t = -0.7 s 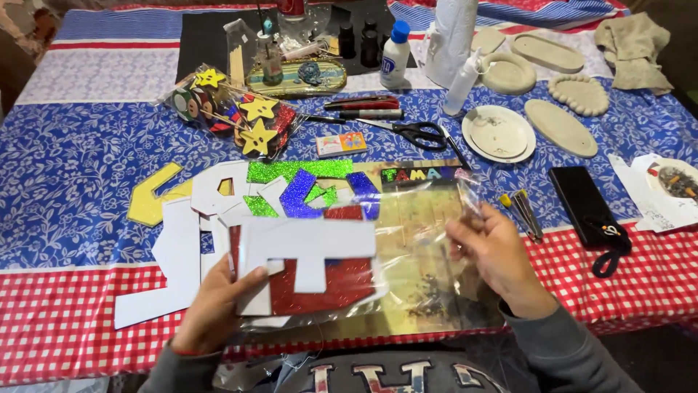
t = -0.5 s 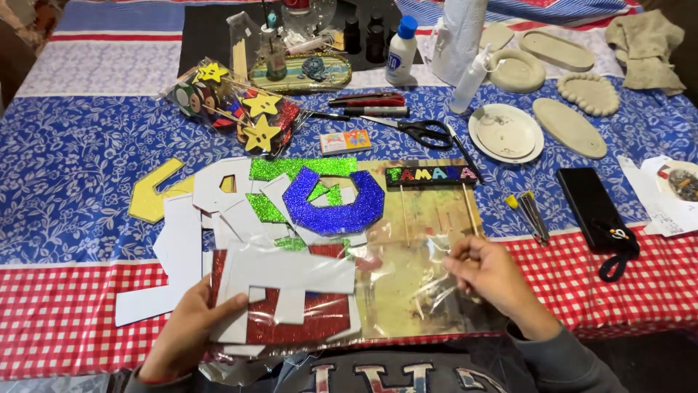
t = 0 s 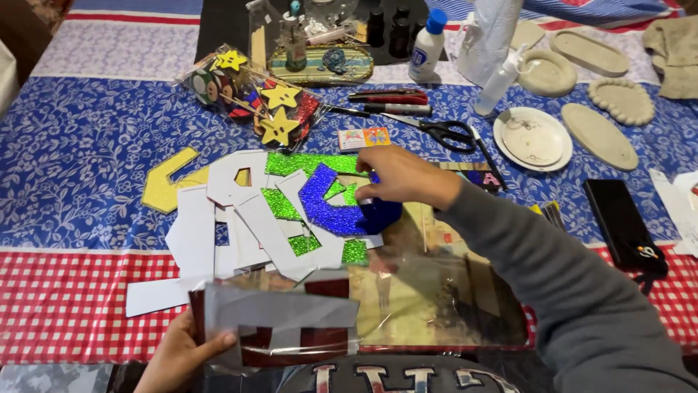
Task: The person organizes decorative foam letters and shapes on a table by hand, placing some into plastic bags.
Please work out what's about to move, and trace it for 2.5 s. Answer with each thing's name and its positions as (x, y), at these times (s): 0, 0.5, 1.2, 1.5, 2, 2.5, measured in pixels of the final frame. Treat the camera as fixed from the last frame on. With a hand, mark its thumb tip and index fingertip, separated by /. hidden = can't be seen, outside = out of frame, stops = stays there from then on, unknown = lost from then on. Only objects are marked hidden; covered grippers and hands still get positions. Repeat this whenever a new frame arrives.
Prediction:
clear plastic bag of red and white foam letters: (281, 317) (44, 228) (77, 222) stops
blue glitter foam letter: (347, 210) (338, 202) (356, 192) (360, 154) (345, 182) (358, 172)
white foam letter U: (290, 240) (290, 240) (304, 244) (303, 241) (312, 248) (311, 251)
left hand: (231, 339)/(227, 305) (10, 288)/(15, 276) (324, 259)/(322, 155) (335, 168)/(344, 150) (300, 163)/(308, 147) (305, 199)/(288, 144)
right hand: (354, 193)/(363, 172) (359, 242)/(355, 202) (382, 215)/(358, 178) (393, 169)/(368, 151) (366, 200)/(360, 184) (369, 179)/(370, 163)

